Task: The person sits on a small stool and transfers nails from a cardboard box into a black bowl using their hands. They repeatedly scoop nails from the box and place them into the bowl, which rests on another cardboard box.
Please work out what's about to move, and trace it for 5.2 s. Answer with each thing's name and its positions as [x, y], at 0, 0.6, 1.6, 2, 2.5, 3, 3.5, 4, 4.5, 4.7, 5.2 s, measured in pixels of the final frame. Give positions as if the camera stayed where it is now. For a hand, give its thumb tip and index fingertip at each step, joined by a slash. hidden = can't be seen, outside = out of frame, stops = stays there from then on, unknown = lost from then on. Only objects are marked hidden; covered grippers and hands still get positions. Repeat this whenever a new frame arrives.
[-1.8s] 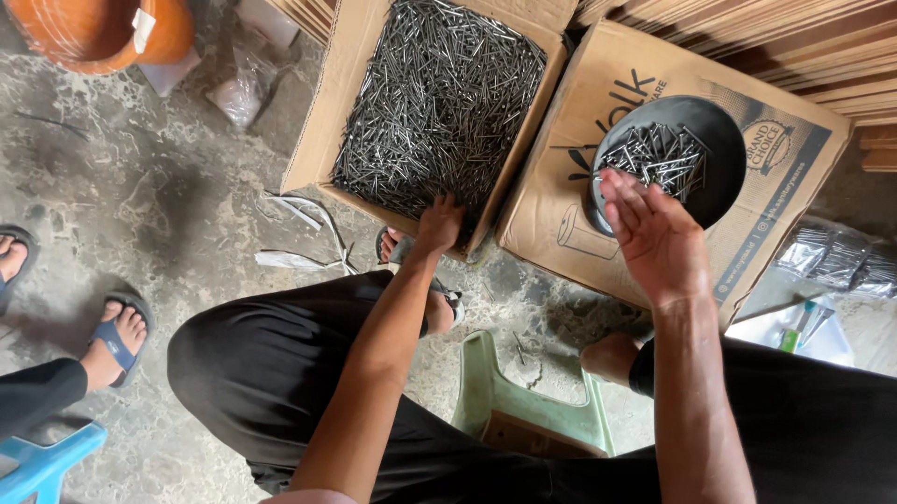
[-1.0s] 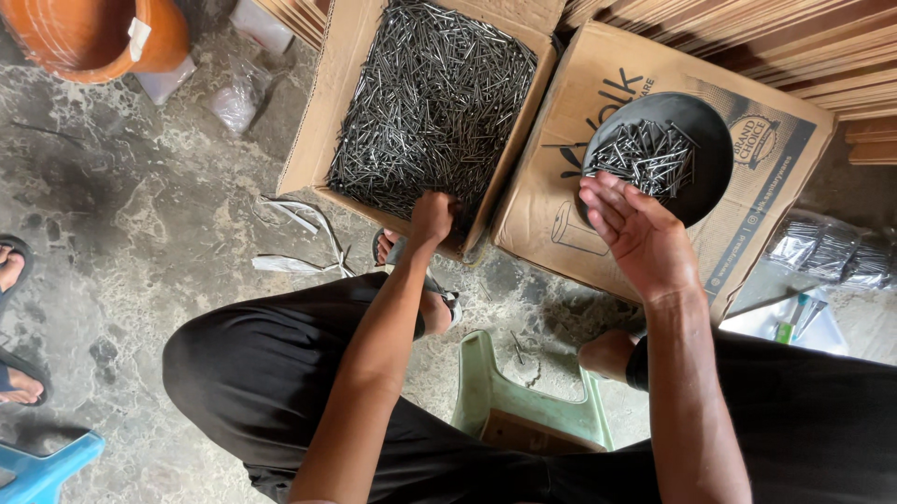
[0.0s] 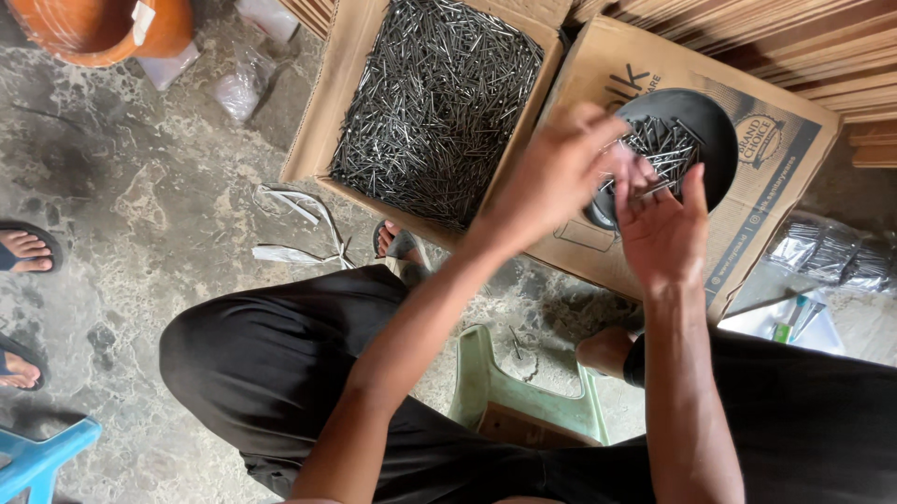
small bunch of steel nails: hidden hidden hidden [431, 162] [543, 198] [615, 196] hidden hidden hidden hidden hidden
left hand: [615, 155]/[629, 131] [451, 209]/[459, 201] [445, 208]/[446, 206] [435, 180]/[437, 178] [540, 199]/[548, 196] [588, 144]/[594, 114] [454, 205]/[465, 183] [452, 213]/[456, 209] [448, 206]/[455, 202] [446, 195]/[450, 191] [446, 160]/[448, 158]
right hand: [702, 169]/[644, 162] [661, 159]/[610, 167] [646, 167]/[600, 169] [634, 169]/[595, 170] [574, 197]/[570, 178] [623, 182]/[601, 191] [645, 170]/[602, 164] [617, 179]/[583, 170] [622, 184]/[590, 173] stops

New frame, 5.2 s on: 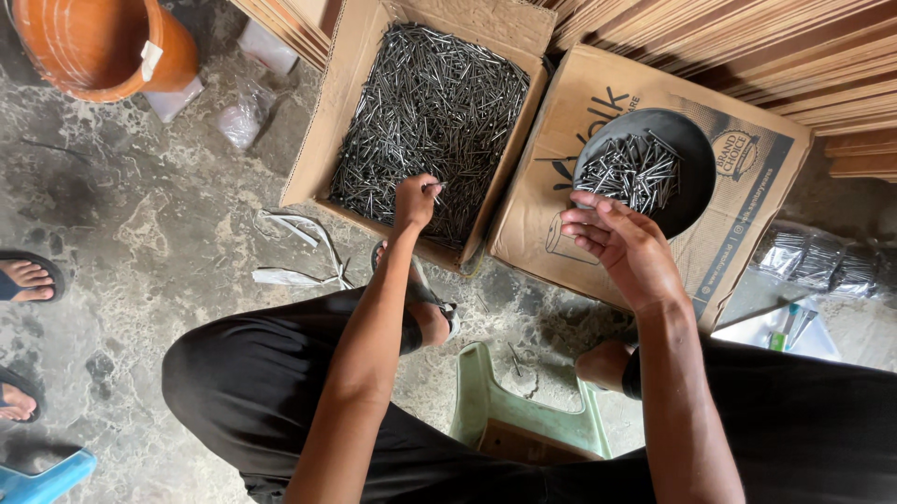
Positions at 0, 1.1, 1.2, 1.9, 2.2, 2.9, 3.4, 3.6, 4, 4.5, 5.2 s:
small bunch of steel nails: [436, 193] [561, 228] [563, 227] [600, 226] [629, 203] hidden hidden hidden hidden hidden hidden
small bunch of steel nails: hidden hidden hidden hidden hidden hidden hidden hidden [436, 198] [545, 157] hidden
left hand: [440, 183]/[441, 182] [571, 221]/[579, 223] [574, 214]/[583, 217] [593, 226]/[614, 227] [591, 173]/[597, 160] [445, 228]/[450, 229] [448, 227]/[451, 223] [443, 217]/[448, 211] [444, 206]/[443, 191] [549, 169]/[543, 141] [455, 180]/[455, 169]
right hand: [603, 205]/[577, 195] [624, 192]/[604, 203] [663, 179]/[614, 195] [621, 187]/[589, 203] [648, 190]/[618, 186] [726, 186]/[616, 172] [664, 184]/[608, 174] [649, 188]/[609, 177] [630, 196]/[598, 184] [591, 201]/[579, 188] [670, 185]/[621, 184]

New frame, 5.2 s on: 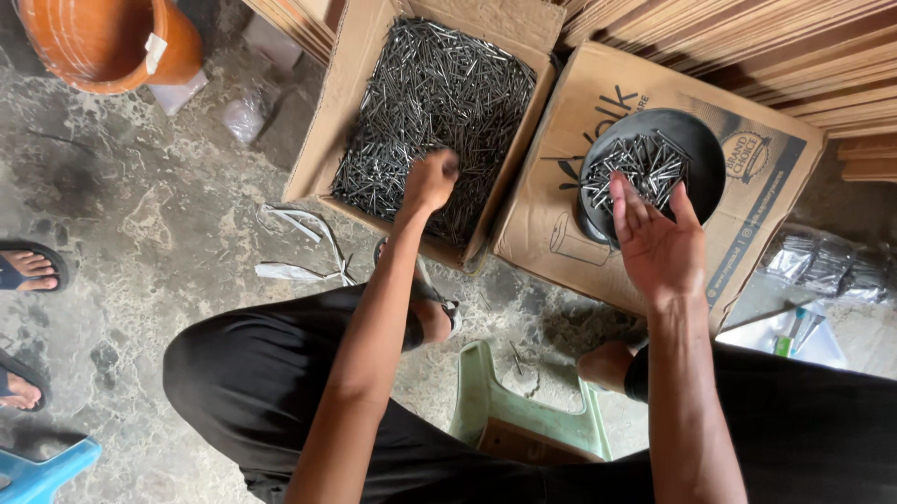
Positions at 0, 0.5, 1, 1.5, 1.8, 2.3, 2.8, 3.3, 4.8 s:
small bunch of steel nails: hidden hidden hidden hidden hidden [446, 186] [598, 204] hidden hidden
left hand: [459, 176]/[460, 165] [441, 227]/[443, 224] [457, 231]/[463, 223] [453, 232]/[453, 229] [451, 231]/[454, 230] [451, 188]/[453, 192] [605, 199]/[611, 195] [476, 193]/[475, 186] [458, 240]/[456, 228]
right hand: [679, 185]/[628, 183] [636, 187]/[600, 179] [632, 189]/[599, 181] [630, 190]/[596, 181] [630, 193]/[596, 183] [626, 195]/[594, 185] [577, 210]/[569, 200] [690, 176]/[633, 172] [593, 205]/[568, 194]

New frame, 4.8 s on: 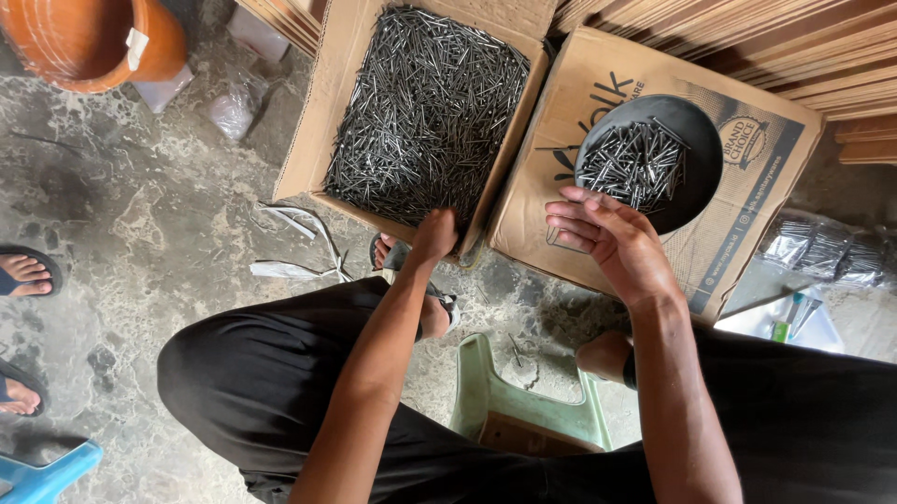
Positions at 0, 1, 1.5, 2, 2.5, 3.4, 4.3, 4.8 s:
small bunch of steel nails: hidden hidden hidden hidden hidden [460, 182] [601, 201] hidden
left hand: [454, 236]/[452, 225] [585, 190]/[591, 188] [453, 226]/[455, 214] [466, 235]/[465, 225] [460, 231]/[460, 232] [459, 174]/[457, 181] [580, 144]/[574, 111] [453, 227]/[465, 214]
right hand: [590, 202]/[565, 191] [571, 215]/[564, 211] [654, 176]/[610, 171] [606, 196]/[576, 184] [604, 199]/[578, 187] [583, 203]/[572, 189] [608, 188]/[594, 193] [589, 199]/[561, 193]

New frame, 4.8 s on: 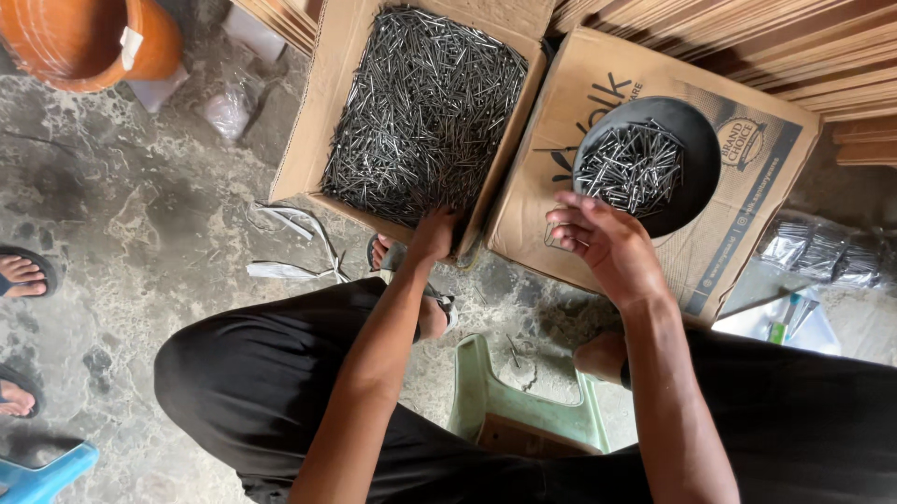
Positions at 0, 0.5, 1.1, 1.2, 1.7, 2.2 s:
small bunch of steel nails: hidden hidden hidden hidden [442, 204] [433, 187]
left hand: [451, 228]/[463, 215] [451, 229]/[456, 229] [457, 232]/[459, 237] [462, 236]/[460, 237] [451, 204]/[453, 202] [443, 186]/[445, 184]

